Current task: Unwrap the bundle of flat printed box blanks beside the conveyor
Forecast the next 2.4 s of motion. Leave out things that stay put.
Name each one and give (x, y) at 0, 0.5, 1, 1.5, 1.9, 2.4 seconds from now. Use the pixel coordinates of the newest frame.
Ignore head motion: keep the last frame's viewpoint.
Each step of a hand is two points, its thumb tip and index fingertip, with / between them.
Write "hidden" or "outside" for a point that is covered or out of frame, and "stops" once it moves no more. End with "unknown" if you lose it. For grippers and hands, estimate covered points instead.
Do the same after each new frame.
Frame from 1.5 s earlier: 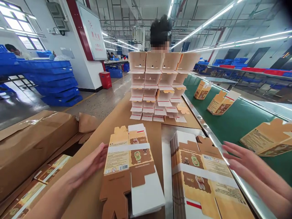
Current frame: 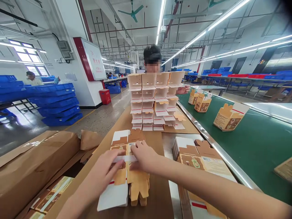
stack of flat printed box blanks: (125, 170) (127, 172) (132, 169) (151, 160) stops
white paper band: (126, 159) (129, 160) (169, 144) outside outside hidden
white paper band: (207, 174) (207, 174) (207, 174) (207, 174) (209, 172) (213, 172)
left hand: (120, 164)/(124, 158) (134, 157)/(126, 164) (129, 163)/(133, 155) (178, 159)/(177, 162) (215, 177)/(206, 179) (212, 168)/(207, 175)
right hand: (130, 171)/(131, 153) (128, 166)/(134, 166) (185, 103)/(191, 118) (223, 153)/(226, 152) (209, 185)/(221, 186) (214, 176)/(221, 178)

